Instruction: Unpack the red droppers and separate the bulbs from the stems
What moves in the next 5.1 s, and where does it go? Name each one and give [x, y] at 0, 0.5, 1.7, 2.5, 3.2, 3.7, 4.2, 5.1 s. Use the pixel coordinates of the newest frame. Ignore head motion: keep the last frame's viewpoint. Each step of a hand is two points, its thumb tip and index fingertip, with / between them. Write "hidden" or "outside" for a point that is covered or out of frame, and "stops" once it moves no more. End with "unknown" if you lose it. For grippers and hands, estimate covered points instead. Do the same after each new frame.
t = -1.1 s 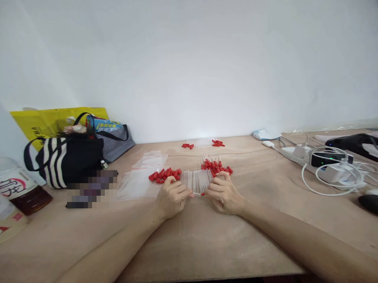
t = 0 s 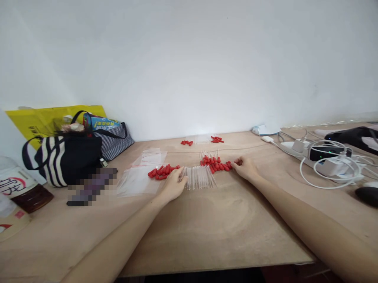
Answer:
red dropper bulb: hidden hidden [207, 179] [196, 193] [161, 167] [151, 166] [153, 171] hidden
clear dropper stem: hidden hidden [216, 174] [203, 192] [209, 170] [192, 175] hidden hidden
left hand: [186, 177]/[186, 169] [180, 178]/[183, 174] [197, 187]/[198, 175] [199, 195]/[196, 195] [162, 169]/[165, 165] [153, 169]/[151, 166] [154, 168]/[155, 166] [158, 170]/[159, 168]
right hand: [232, 163]/[234, 165] [232, 160]/[234, 160] [216, 173]/[217, 172] [209, 193]/[208, 195] [213, 174]/[206, 171] [193, 175]/[191, 177] [182, 190]/[189, 179] [215, 157]/[218, 160]

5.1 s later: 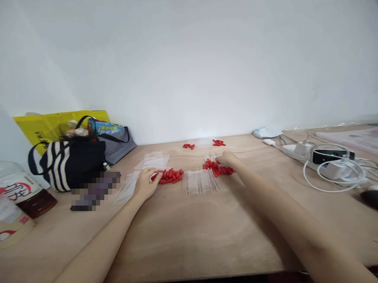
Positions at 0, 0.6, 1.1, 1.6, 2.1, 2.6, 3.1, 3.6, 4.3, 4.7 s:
red dropper bulb: [217, 162] [218, 186] [209, 190] [210, 193] [210, 193] [226, 169] [204, 166] [232, 163] [232, 166] hidden
clear dropper stem: hidden [205, 186] [202, 190] [203, 193] [202, 193] [178, 175] [153, 165] [184, 181] hidden hidden
left hand: [161, 173]/[163, 172] [197, 193]/[201, 184] [199, 190]/[198, 192] [198, 191]/[197, 194] [198, 192]/[197, 195] [174, 178]/[176, 178] [152, 171]/[154, 162] [180, 183]/[188, 180] [188, 186]/[190, 181] [185, 184]/[187, 182]
right hand: [217, 160]/[220, 163] [216, 188]/[220, 187] [211, 193]/[210, 190] [212, 194]/[213, 193] [214, 194]/[213, 195] [227, 172]/[223, 172] [205, 169]/[203, 166] [232, 164]/[233, 165] [229, 165]/[230, 167] [230, 157]/[229, 159]

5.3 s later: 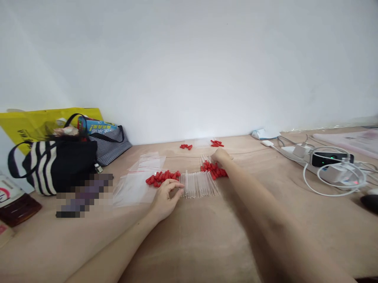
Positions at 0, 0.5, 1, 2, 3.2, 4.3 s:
red dropper bulb: hidden [205, 178] [197, 186] [196, 196] [151, 175] hidden
clear dropper stem: hidden [215, 175] [206, 186] [204, 195] [195, 184] hidden
left hand: [181, 190]/[184, 189] [189, 186]/[192, 179] [198, 188]/[198, 187] [198, 198]/[196, 200] [155, 174]/[152, 173] [206, 202]/[204, 178]
right hand: [213, 162]/[214, 158] [219, 165]/[220, 169] [211, 189]/[206, 186] [211, 198]/[210, 199] [193, 184]/[196, 182] [218, 161]/[216, 162]

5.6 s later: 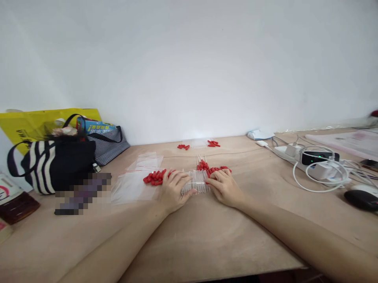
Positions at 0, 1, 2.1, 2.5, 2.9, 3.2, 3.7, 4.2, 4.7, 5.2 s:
red dropper bulb: [207, 182] [202, 192] [237, 166] [234, 169] stops
clear dropper stem: [198, 182] [196, 192] [178, 180] [178, 184] hidden hidden hidden hidden hidden hidden
red dropper bulb: hidden hidden hidden hidden hidden hidden [211, 171] [207, 186] [203, 192] [204, 195]
clear dropper stem: hidden hidden hidden hidden hidden hidden [204, 166] [198, 188] [197, 192] [198, 195]
left hand: [195, 189]/[193, 179] [192, 193]/[192, 195] [180, 182]/[180, 173] [177, 181]/[178, 176] [176, 182]/[178, 178] [176, 184]/[179, 179] [181, 183]/[180, 169] [195, 191]/[197, 188] [196, 192]/[195, 194] [196, 195]/[195, 196]
right hand: [210, 184]/[205, 183] [207, 192]/[204, 193] [230, 167]/[233, 169] [236, 164]/[235, 167] [213, 162]/[215, 165] [202, 160]/[206, 163] [213, 172]/[213, 173] [208, 189]/[207, 186] [206, 193]/[206, 193] [210, 195]/[207, 198]

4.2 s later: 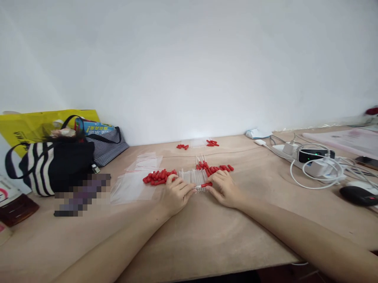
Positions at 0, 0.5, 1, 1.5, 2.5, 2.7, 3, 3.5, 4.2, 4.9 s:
red dropper bulb: [207, 185] [203, 191] [204, 194] [222, 164] [225, 159] hidden hidden hidden hidden hidden
clear dropper stem: [198, 187] [197, 192] [198, 194] [175, 174] [177, 183] hidden hidden hidden hidden hidden
red dropper bulb: hidden hidden hidden hidden hidden hidden hidden [210, 156] [204, 189] [223, 184]
clear dropper stem: hidden hidden hidden hidden hidden hidden hidden [203, 151] [196, 191] [178, 187]
left hand: [195, 190]/[196, 188] [196, 191]/[195, 193] [195, 194]/[194, 195] [171, 180]/[177, 171] [175, 182]/[178, 176] [175, 181]/[178, 176] [176, 182]/[179, 178] [177, 181]/[178, 173] [194, 191]/[196, 191] [176, 189]/[177, 191]
right hand: [207, 188]/[206, 186] [205, 192]/[206, 192] [209, 194]/[207, 197] [224, 168]/[220, 164] [220, 158]/[223, 163] [215, 157]/[216, 161] [203, 162]/[208, 165] [212, 157]/[214, 161] [205, 193]/[205, 188] [218, 186]/[217, 188]

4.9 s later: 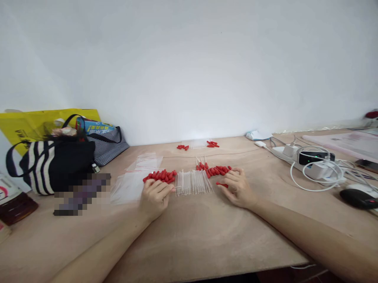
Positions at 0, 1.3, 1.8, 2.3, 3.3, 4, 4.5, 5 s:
red dropper bulb: [223, 185] [219, 162] hidden hidden hidden hidden hidden hidden
clear dropper stem: [178, 187] [192, 181] hidden hidden hidden hidden hidden hidden
red dropper bulb: hidden hidden hidden [213, 165] [204, 190] [202, 193] [226, 161] [226, 162]
clear dropper stem: hidden hidden hidden [205, 160] [196, 191] [195, 193] [181, 170] [188, 175]
left hand: [176, 189]/[177, 191] [201, 186]/[196, 184] [176, 183]/[179, 185] [175, 181]/[177, 176] [194, 191]/[194, 192] [191, 192]/[192, 195] [177, 179]/[184, 171] [187, 178]/[191, 179]
right hand: [218, 186]/[217, 188] [216, 161]/[218, 165] [200, 162]/[206, 163] [210, 166]/[212, 167] [203, 193]/[205, 191] [206, 194]/[206, 196] [227, 164]/[224, 160] [227, 164]/[227, 166]

